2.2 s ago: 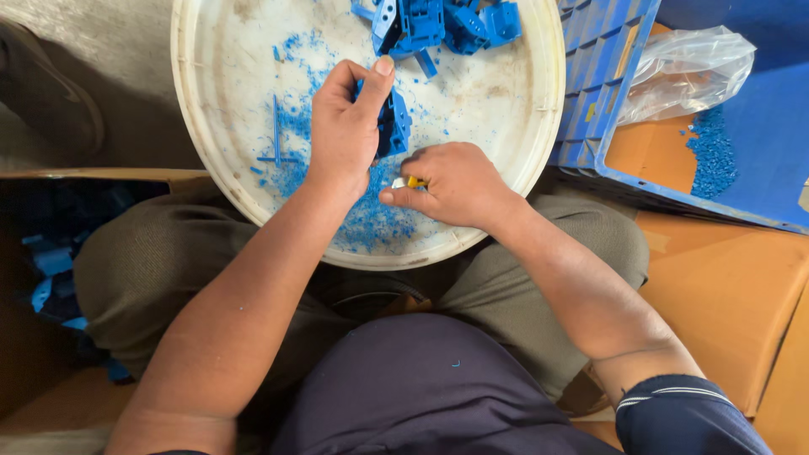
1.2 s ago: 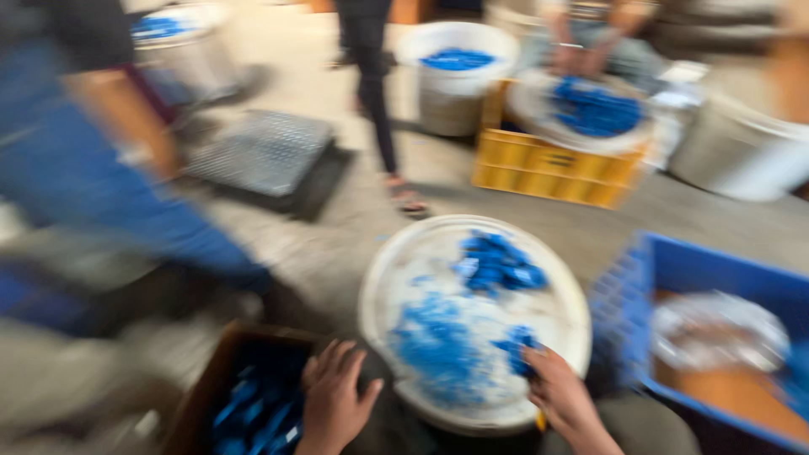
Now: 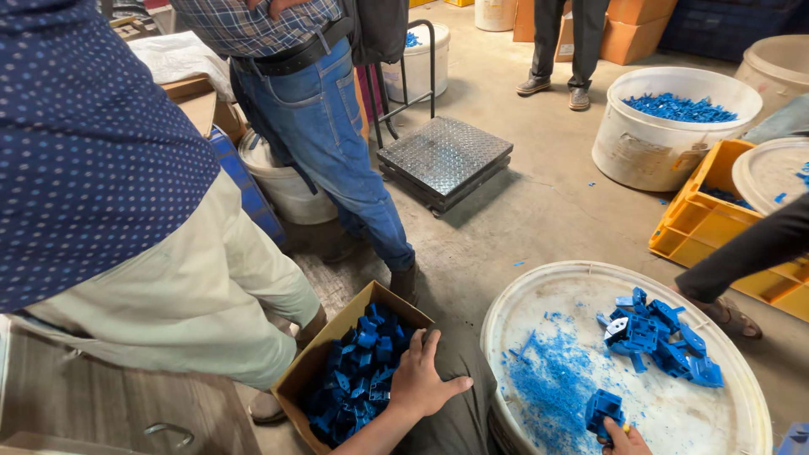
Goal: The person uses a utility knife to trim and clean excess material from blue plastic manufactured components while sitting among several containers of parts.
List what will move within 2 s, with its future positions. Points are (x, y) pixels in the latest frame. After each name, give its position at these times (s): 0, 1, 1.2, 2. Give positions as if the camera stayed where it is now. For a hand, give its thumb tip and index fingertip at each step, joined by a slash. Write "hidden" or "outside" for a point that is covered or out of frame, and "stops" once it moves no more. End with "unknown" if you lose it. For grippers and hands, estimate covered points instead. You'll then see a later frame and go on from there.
blue plastic housing: (604, 412) (573, 439) (573, 428) (595, 434)
yellow utility knife: (624, 432) (592, 436) (593, 435) (620, 439)
left hand: (468, 385)/(432, 330) (447, 388)/(417, 337) (448, 386)/(417, 335) (464, 394)/(428, 337)
right hand: (590, 396)/(586, 401) (577, 441)/(575, 440) (577, 436)/(577, 438) (597, 435)/(594, 438)

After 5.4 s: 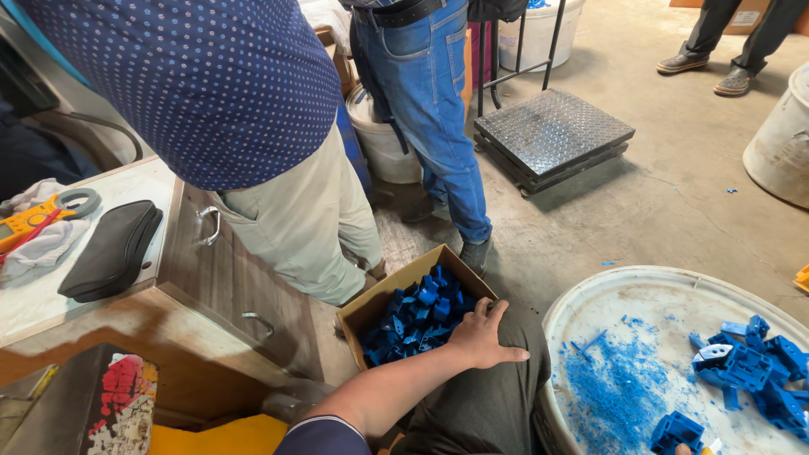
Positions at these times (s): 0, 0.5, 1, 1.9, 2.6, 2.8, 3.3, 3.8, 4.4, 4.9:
blue plastic housing: hidden (670, 439) outside (636, 450) (631, 437) (629, 425) (637, 433) (641, 444) stops
left hand: (524, 359)/(501, 300) (521, 360)/(500, 303) (617, 435)/(637, 418) (640, 421)/(623, 439) (637, 407)/(628, 414) (635, 391)/(626, 399) (648, 411)/(637, 404) (651, 423)/(643, 418) stops

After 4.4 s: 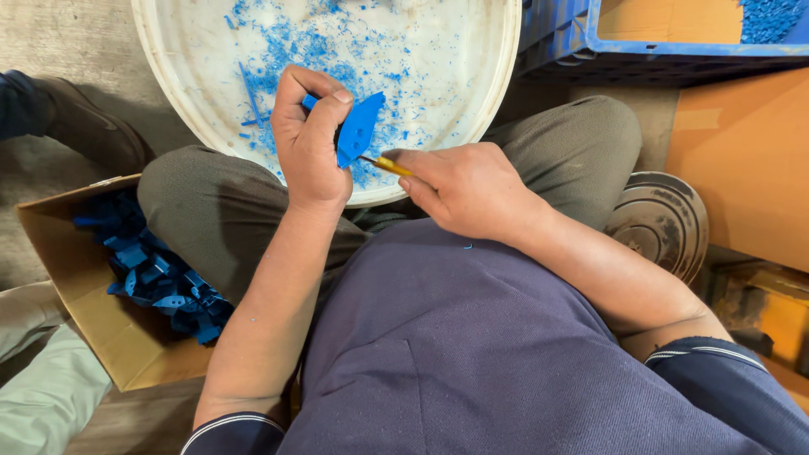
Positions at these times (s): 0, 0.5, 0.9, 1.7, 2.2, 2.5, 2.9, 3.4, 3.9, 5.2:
yellow utility knife: (393, 167) (388, 174) (386, 173) (399, 164) (399, 166) (391, 173) (405, 160) (413, 130) (400, 158) (397, 151)
left hand: (343, 97)/(332, 102) (345, 101)/(334, 103) (344, 102)/(333, 103) (342, 106)/(332, 104) (349, 107)/(336, 107) (350, 108)/(337, 107) (347, 107)/(335, 107) (348, 100)/(341, 81) (347, 104)/(337, 106) (347, 109)/(336, 112)
right hand: (408, 183)/(396, 160) (406, 191)/(396, 164) (403, 189)/(393, 163) (409, 181)/(405, 155) (406, 183)/(405, 164) (403, 188)/(400, 167) (409, 178)/(404, 155) (420, 151)/(404, 136) (408, 174)/(409, 165) (406, 176)/(409, 164)

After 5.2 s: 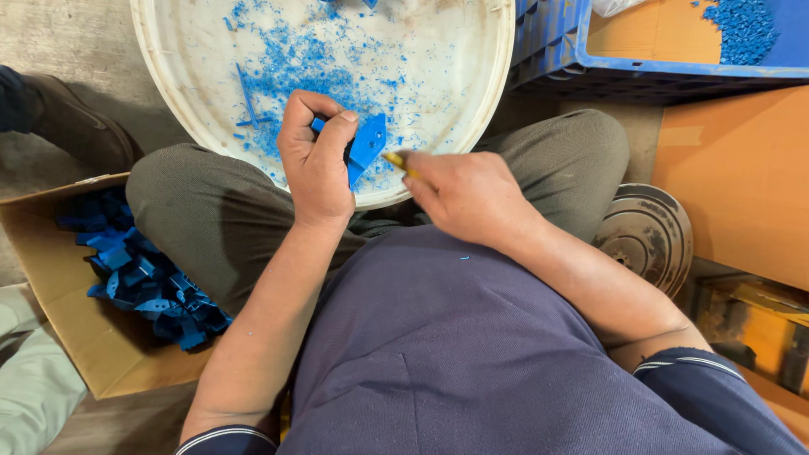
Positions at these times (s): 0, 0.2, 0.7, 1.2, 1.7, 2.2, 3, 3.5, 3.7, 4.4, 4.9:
blue plastic housing: (365, 145) (363, 143) (360, 143) (369, 150) (365, 149) (345, 143) (377, 157) (330, 155) (352, 173) (370, 184) (369, 178)
yellow utility knife: (397, 161) (394, 174) (394, 171) (395, 163) (391, 170) (418, 143) (431, 135) (420, 146) (401, 184) (390, 193) (392, 181)
left hand: (348, 117)/(337, 120) (345, 116)/(334, 120) (341, 112)/(331, 123) (347, 118)/(337, 133) (343, 117)/(333, 132) (323, 108)/(321, 122) (422, 178)/(376, 112) (374, 186)/(338, 134) (392, 217)/(363, 151) (399, 223)/(385, 164) (416, 203)/(383, 155)
right hand: (406, 185)/(408, 173) (405, 189)/(405, 172) (401, 187)/(401, 163) (402, 181)/(399, 157) (401, 187)/(393, 161) (417, 162)/(407, 154) (422, 145)/(409, 157) (435, 154)/(420, 144) (414, 189)/(404, 171) (404, 202)/(404, 181) (417, 192)/(406, 170)

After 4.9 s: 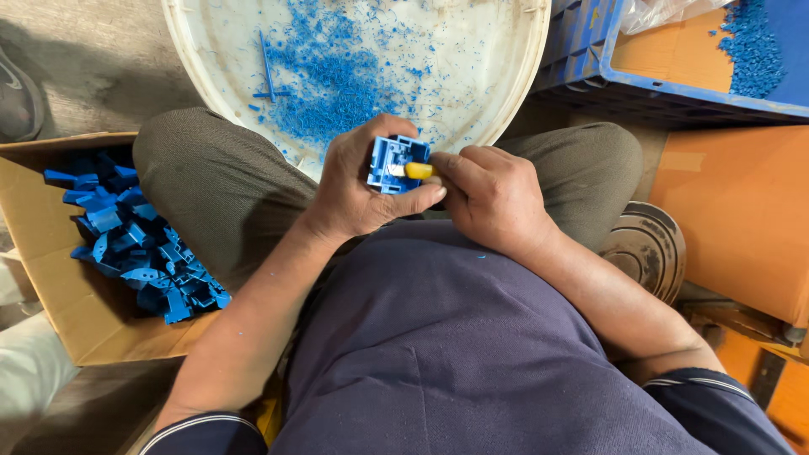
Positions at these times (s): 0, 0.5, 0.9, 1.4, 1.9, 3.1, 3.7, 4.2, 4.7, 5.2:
blue plastic housing: (397, 164) (398, 169) (405, 171) (394, 167) (400, 172) (405, 171) (408, 174) (403, 177) (407, 166) (413, 174)
yellow utility knife: (417, 171) (418, 173) (424, 163) (432, 173) (434, 174) (438, 165) (433, 169) (429, 169) (436, 158) (429, 162)
left hand: (443, 197)/(416, 142) (446, 196)/(415, 145) (455, 190)/(409, 140) (439, 206)/(406, 139) (443, 217)/(415, 147) (432, 179)/(414, 135) (421, 176)/(422, 143) (431, 185)/(416, 148) (453, 185)/(412, 134) (460, 189)/(422, 144)
right hand: (441, 185)/(433, 160) (443, 185)/(432, 160) (445, 179)/(437, 156) (444, 184)/(442, 167) (439, 186)/(439, 165) (449, 168)/(444, 166) (445, 171)/(451, 172) (438, 178)/(434, 156) (449, 160)/(443, 157) (446, 162)/(446, 174)

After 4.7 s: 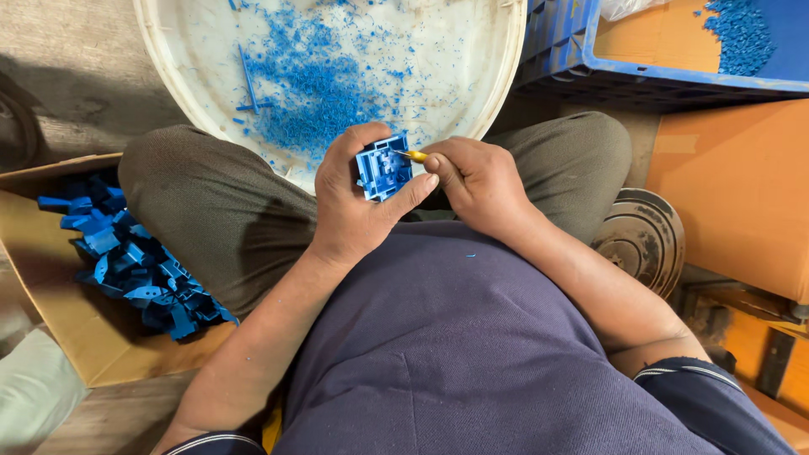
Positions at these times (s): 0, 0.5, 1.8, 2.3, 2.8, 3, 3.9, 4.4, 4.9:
blue plastic housing: (384, 167) (390, 174) (391, 172) (386, 168) (410, 160) (385, 169) stops
yellow utility knife: (416, 157) (409, 161) (408, 162) (407, 163) (446, 151) (434, 155) (418, 156) stops
left hand: (432, 182)/(385, 135) (439, 186)/(397, 144) (440, 185)/(394, 143) (443, 183)/(395, 136) (449, 185)/(416, 139) (435, 189)/(393, 140) stops
right hand: (428, 158)/(422, 155) (426, 160)/(428, 172) (429, 174)/(425, 173) (441, 179)/(432, 173) (451, 158)/(445, 175) (439, 164)/(431, 158) (425, 161)/(421, 148) (427, 169)/(422, 147) (426, 169)/(421, 149)

